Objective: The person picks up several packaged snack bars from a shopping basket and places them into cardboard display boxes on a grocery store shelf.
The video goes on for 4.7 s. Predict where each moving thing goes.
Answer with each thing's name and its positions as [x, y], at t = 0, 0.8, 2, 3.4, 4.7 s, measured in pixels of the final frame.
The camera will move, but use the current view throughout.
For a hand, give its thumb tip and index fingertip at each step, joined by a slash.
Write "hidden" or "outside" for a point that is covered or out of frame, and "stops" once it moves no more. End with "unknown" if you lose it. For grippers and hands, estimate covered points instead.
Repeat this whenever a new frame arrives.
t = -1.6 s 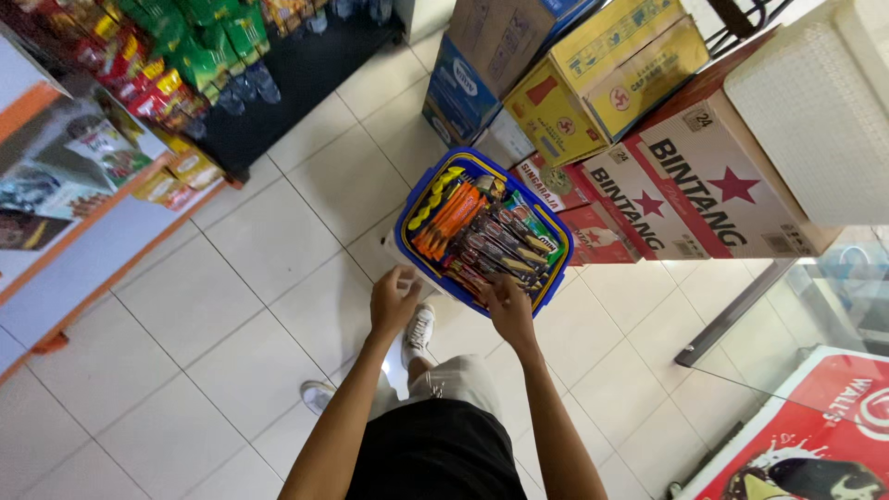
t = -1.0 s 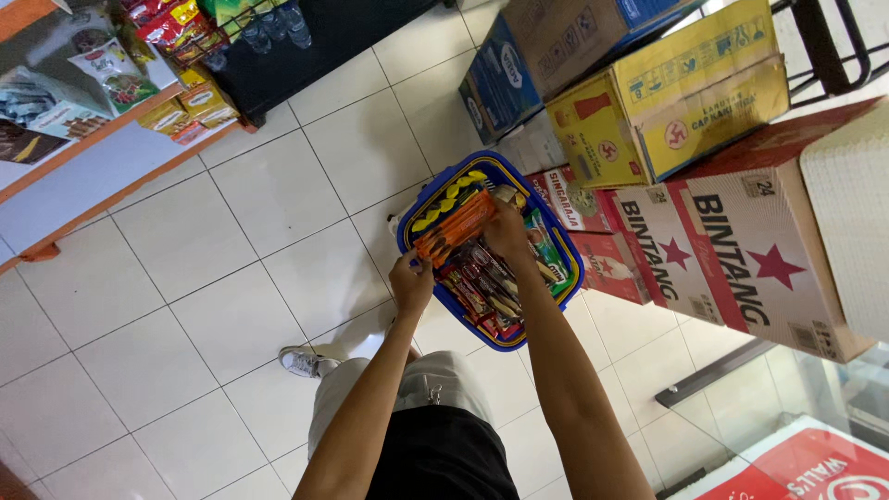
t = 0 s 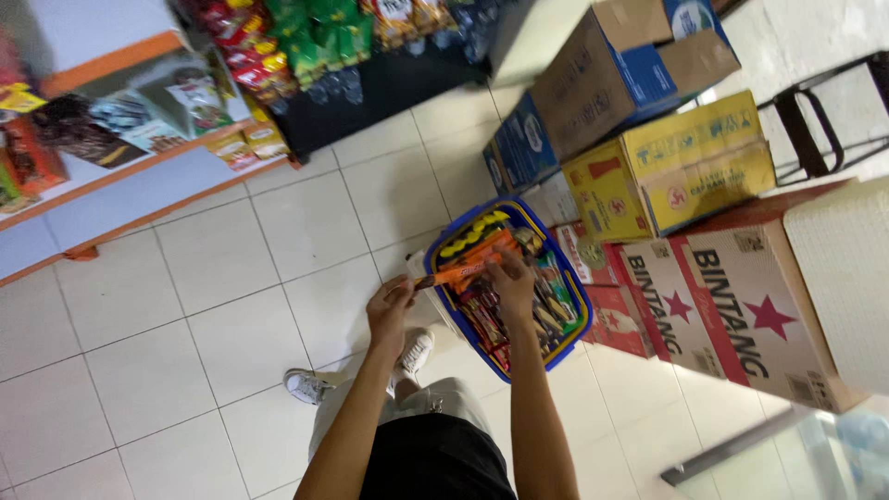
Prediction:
orange snack bar: [456, 272] [118, 307] outside hidden hidden
left hand: [413, 283]/[407, 276] [78, 298]/[56, 282] outside outside [457, 274]/[449, 268]
right hand: [488, 258]/[491, 246] [171, 329]/[172, 314] outside outside/[18, 5] [507, 234]/[515, 220]

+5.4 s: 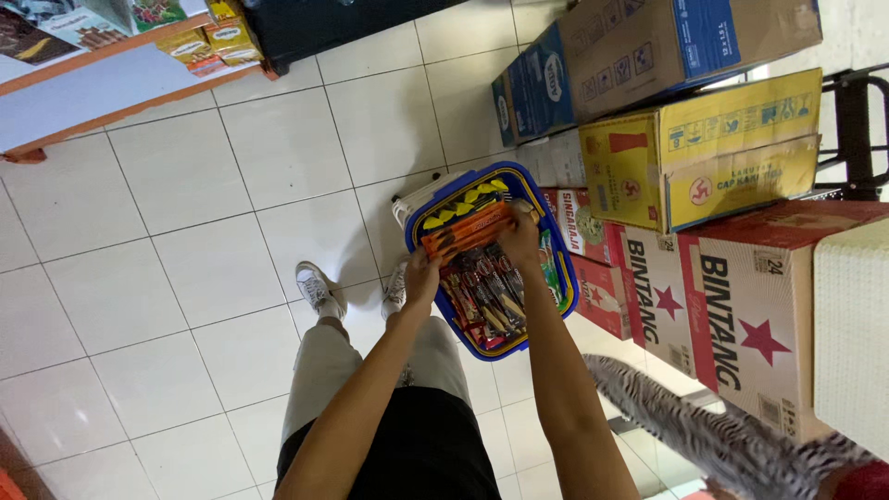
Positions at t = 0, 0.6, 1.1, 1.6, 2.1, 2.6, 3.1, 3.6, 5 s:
orange snack bar: [469, 233] [451, 242] [267, 238] outside outside outside outside outside hidden
left hand: [442, 251]/[428, 242] [415, 248]/[403, 238] [220, 199]/[226, 199] outside outside outside outside outside [399, 278]/[399, 263]
right hand: [503, 218]/[502, 207] [485, 225]/[493, 217] [326, 269]/[332, 285] [68, 268]/[99, 286] outside outside outside outside [447, 253]/[459, 252]

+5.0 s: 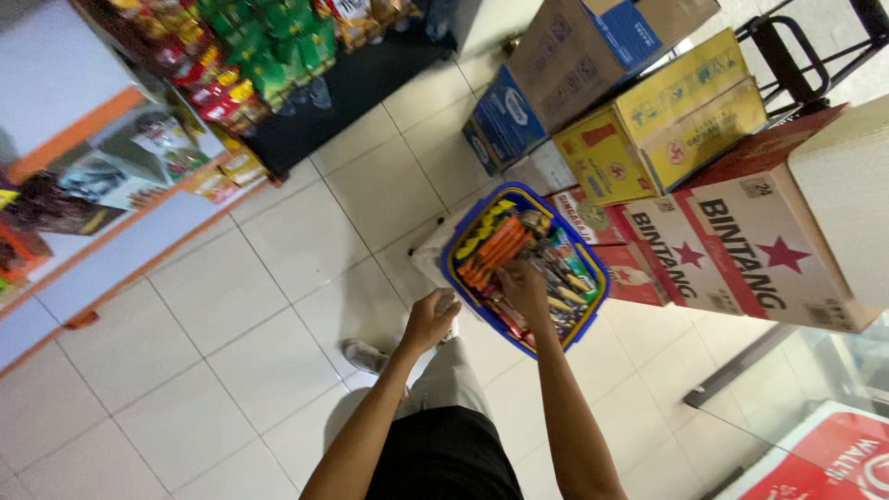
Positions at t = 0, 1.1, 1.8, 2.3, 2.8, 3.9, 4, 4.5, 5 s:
orange snack bar: hidden [490, 258] [91, 205] outside outside hidden hidden hidden hidden
left hand: [463, 303]/[456, 292] [457, 264]/[438, 259] [65, 271]/[43, 252] outside outside [189, 161]/[181, 134] [295, 191]/[292, 164] [469, 266]/[466, 262] [479, 270]/[483, 271]
right hand: [494, 269]/[504, 266] [527, 259]/[515, 252] [196, 236]/[207, 261] outside outside [248, 112]/[255, 99] [345, 144]/[354, 140] [509, 217]/[514, 212] [521, 229]/[522, 213]

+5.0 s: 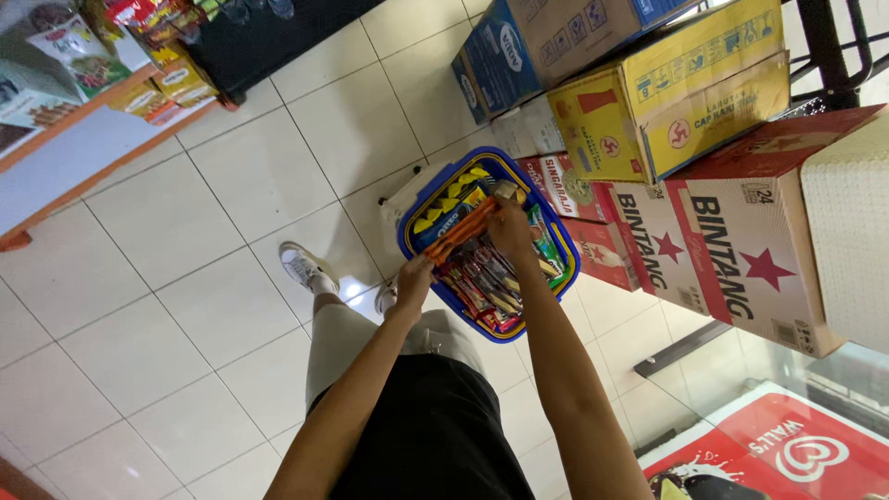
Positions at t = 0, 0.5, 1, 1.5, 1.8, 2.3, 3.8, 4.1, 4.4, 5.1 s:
orange snack bar: [460, 232] [463, 231] [414, 232] [109, 183] outside outside hidden hidden hidden hidden
orange snack bar: hidden hidden hidden hidden hidden hidden hidden [460, 224] [454, 231] [456, 197]
left hand: [432, 258]/[438, 256] [437, 257]/[419, 245] [375, 231]/[364, 214] [94, 255]/[113, 230] outside outside [411, 255]/[400, 236] [414, 248]/[413, 236] [407, 254]/[408, 238] [397, 261]/[391, 237]
right hand: [487, 212]/[491, 193] [502, 213]/[501, 195] [470, 228]/[470, 209] [130, 136]/[108, 89] outside outside [468, 204]/[464, 193] [486, 213]/[479, 204] [482, 207]/[475, 200] [491, 208]/[479, 201]

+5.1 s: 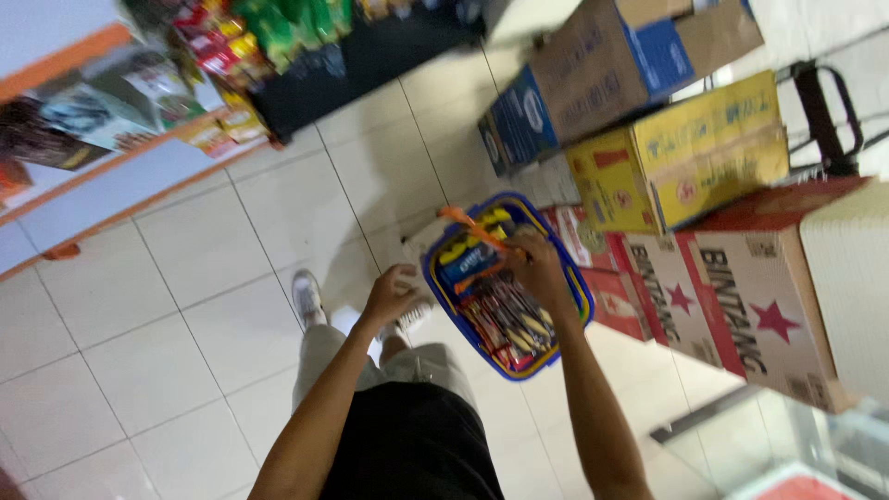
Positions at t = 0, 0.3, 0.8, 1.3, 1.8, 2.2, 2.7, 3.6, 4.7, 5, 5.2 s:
orange snack bar: [479, 232] [365, 170] outside outside outside outside hidden hidden hidden hidden hidden
orange snack bar: hidden hidden hidden hidden hidden hidden hidden [488, 266] [459, 237] [350, 209] [224, 200]
left hand: [419, 290]/[415, 267] [342, 252]/[346, 230] [35, 170]/[15, 148] outside outside outside [153, 141]/[160, 126] [468, 288]/[453, 278] [410, 254]/[410, 250] [279, 220]/[284, 216] [158, 201]/[163, 202]
right hand: [510, 244]/[500, 237] [383, 228]/[384, 211] [49, 199]/[56, 181] outside outside outside [239, 151]/[235, 141] [519, 255]/[525, 248] [493, 216]/[493, 212] [404, 194]/[402, 192] [306, 197]/[305, 194]

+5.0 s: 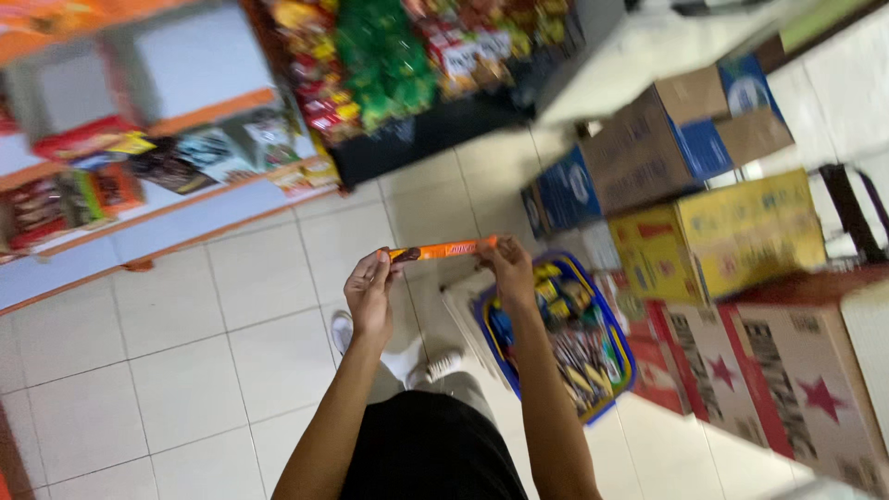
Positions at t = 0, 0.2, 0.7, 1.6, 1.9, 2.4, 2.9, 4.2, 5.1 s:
orange snack bar: [440, 251] [349, 233] [57, 66] outside hidden hidden hidden hidden hidden
yellow snack bar: hidden hidden hidden hidden hidden hidden hidden [452, 269] [272, 197]
left hand: [386, 254]/[387, 251] [304, 228]/[306, 229] [115, 129]/[74, 95] outside [35, 33]/outside [388, 238]/[394, 231] [494, 323]/[492, 308] [393, 258]/[397, 258] [222, 249]/[239, 256]
right hand: [484, 244]/[482, 243] [410, 238]/[409, 235] [125, 122]/[133, 115] outside [140, 33]/[136, 51] [486, 261]/[471, 263] [539, 309]/[539, 304] [484, 274]/[482, 283] [275, 174]/[271, 172]

